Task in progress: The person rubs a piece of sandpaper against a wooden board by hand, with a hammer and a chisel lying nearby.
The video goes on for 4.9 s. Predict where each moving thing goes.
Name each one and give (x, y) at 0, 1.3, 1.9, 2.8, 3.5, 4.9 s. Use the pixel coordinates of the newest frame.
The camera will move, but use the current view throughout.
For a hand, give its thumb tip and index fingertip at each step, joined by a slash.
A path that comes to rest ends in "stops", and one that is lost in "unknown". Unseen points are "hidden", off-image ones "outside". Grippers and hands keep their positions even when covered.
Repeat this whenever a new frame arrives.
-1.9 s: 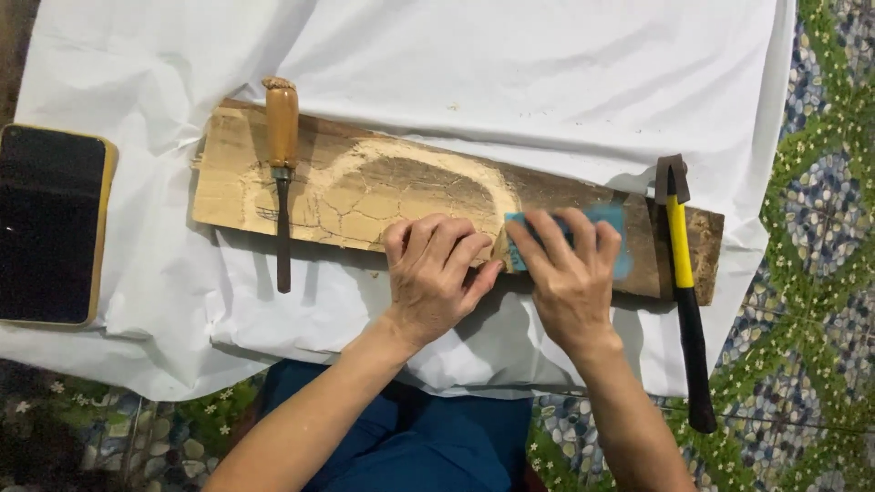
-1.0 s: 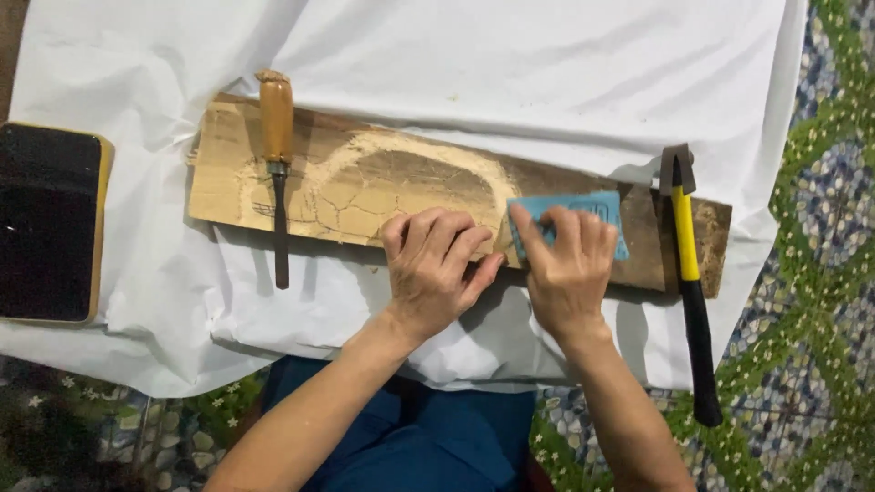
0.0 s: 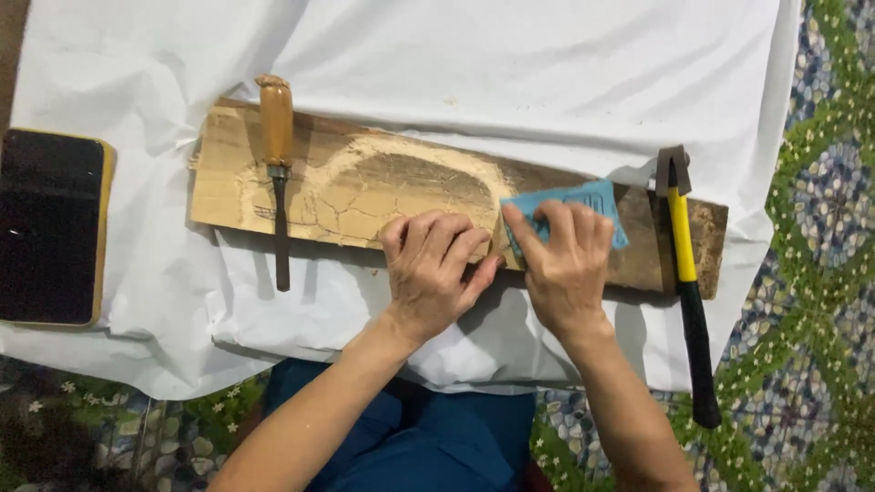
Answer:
right hand: (544, 224)/(509, 215) (525, 232)/(504, 221) (512, 229)/(503, 210) (538, 223)/(512, 210) (533, 226)/(512, 211) (519, 240)/(508, 221)

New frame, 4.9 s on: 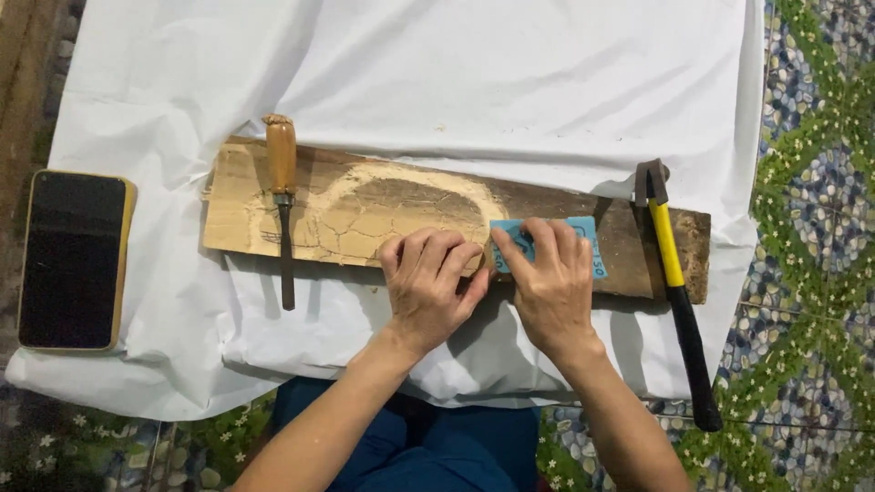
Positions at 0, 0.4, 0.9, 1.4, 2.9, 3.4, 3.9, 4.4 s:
blue sandpaper: (547, 247) (561, 238) (540, 209) (553, 229) (548, 246) (549, 245) (559, 253) (545, 252)
right hand: (508, 253)/(498, 235) (531, 238)/(510, 224) (486, 236)/(489, 210) (508, 245)/(499, 236) (508, 249)/(494, 245) (519, 245)/(499, 242) (525, 250)/(509, 249) (515, 249)/(495, 248)

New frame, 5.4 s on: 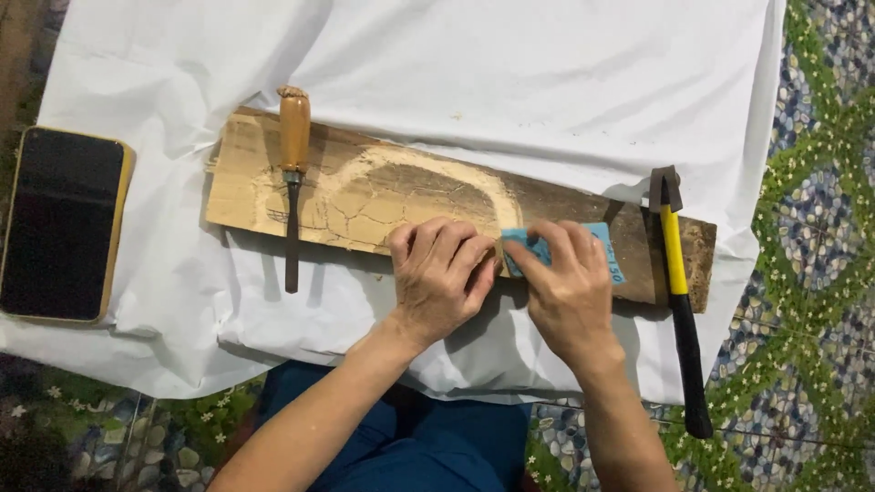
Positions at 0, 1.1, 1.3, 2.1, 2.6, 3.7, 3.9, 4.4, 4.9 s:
blue sandpaper: (562, 253) (569, 238) (571, 249) (595, 278) (577, 279) (550, 304) (551, 303) (553, 301) (558, 280)
left hand: (499, 258)/(492, 244) (498, 258)/(490, 245) (499, 258)/(491, 246) (515, 266)/(512, 228) (496, 278)/(495, 254) (498, 276)/(493, 254) (497, 275)/(493, 253) (496, 277)/(494, 251) (500, 276)/(502, 247)
right hand: (526, 252)/(508, 251) (533, 240)/(520, 235) (521, 251)/(519, 247) (584, 279)/(561, 266) (550, 282)/(522, 273) (523, 294)/(505, 275) (529, 290)/(509, 274) (533, 291)/(511, 277) (530, 267)/(512, 258)

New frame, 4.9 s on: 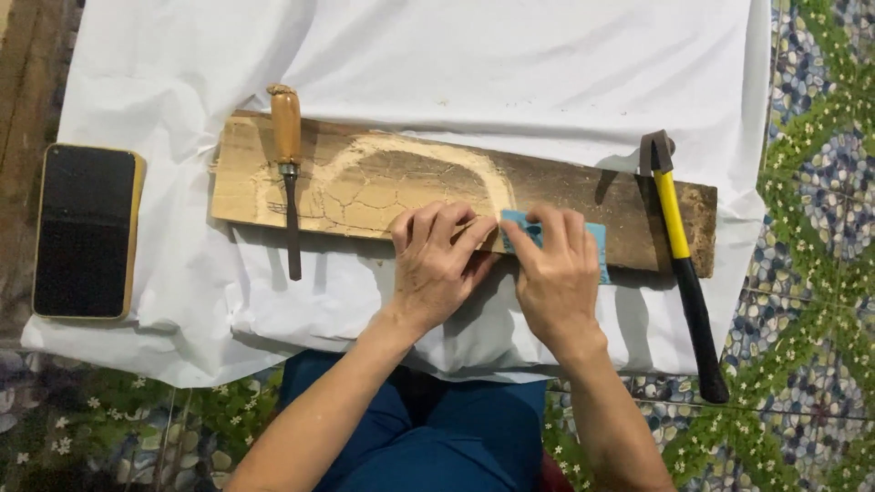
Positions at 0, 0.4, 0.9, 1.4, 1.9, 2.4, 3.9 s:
blue sandpaper: (554, 247) (551, 228) (558, 241) (569, 236) (556, 219) (541, 223) (549, 209)
left hand: (497, 250)/(495, 220) (497, 246)/(493, 220) (479, 196)/(487, 174) (495, 162)/(491, 154) (497, 158)/(492, 155) (495, 161)/(490, 166) (500, 155)/(500, 153)
right hand: (525, 237)/(507, 231) (519, 221)/(506, 216) (526, 237)/(509, 229) (541, 240)/(526, 222) (530, 220)/(514, 200) (524, 223)/(501, 203) (524, 216)/(505, 203)

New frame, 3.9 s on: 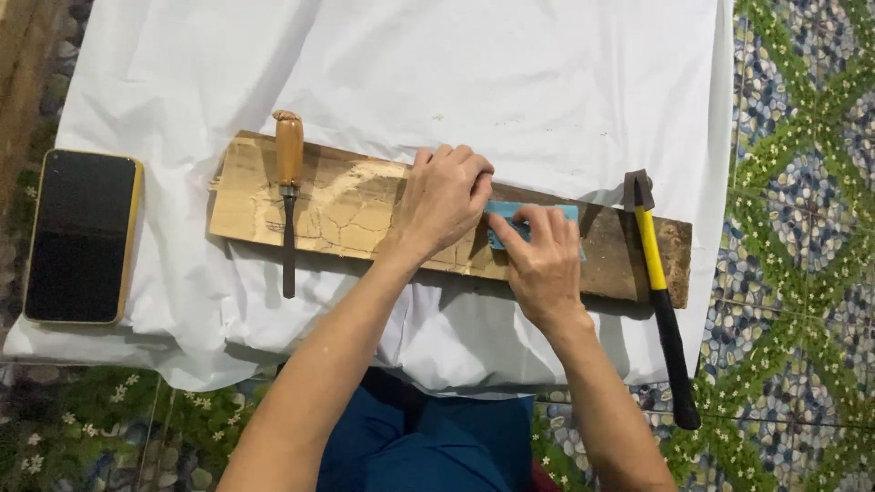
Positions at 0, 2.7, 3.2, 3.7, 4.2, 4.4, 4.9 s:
blue sandpaper: (535, 230) (534, 211) (541, 217) (540, 228) (539, 215) (540, 219) (538, 193)
left hand: (489, 179)/(488, 176) (308, 458)/(308, 464) (460, 243)/(459, 240) (460, 239)/(457, 237) stops
right hand: (511, 236)/(494, 223) (521, 221)/(490, 209) (509, 227)/(494, 216) (501, 242)/(493, 222) (500, 227)/(491, 214) (507, 225)/(493, 220) (491, 209)/(489, 207)

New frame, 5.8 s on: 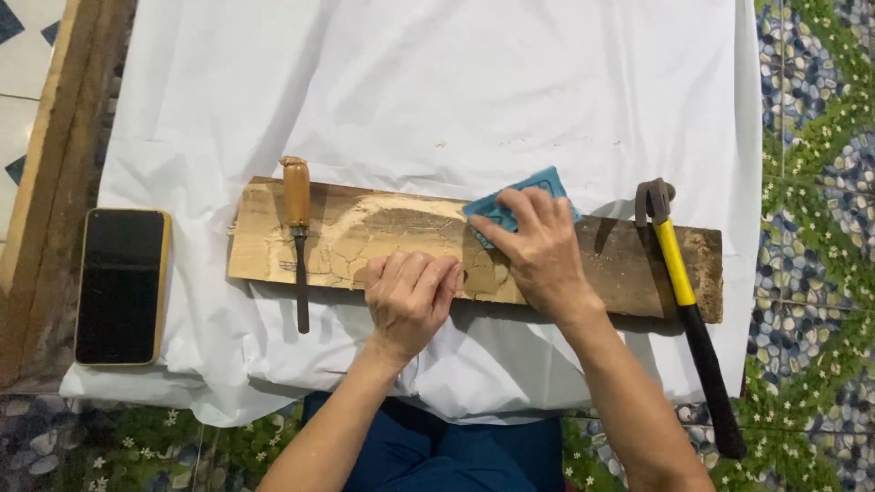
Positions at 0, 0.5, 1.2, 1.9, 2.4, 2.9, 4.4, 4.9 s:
blue sandpaper: (521, 208) (536, 215) (540, 225) (539, 231) (538, 233) (557, 261) (585, 365) (569, 372)
right hand: (486, 234)/(482, 223) (491, 237)/(491, 231) (495, 246)/(498, 245) (496, 254)/(494, 246) (495, 255)/(494, 247) (530, 270)/(509, 263) (525, 361)/(534, 328) (664, 289)/(686, 262)

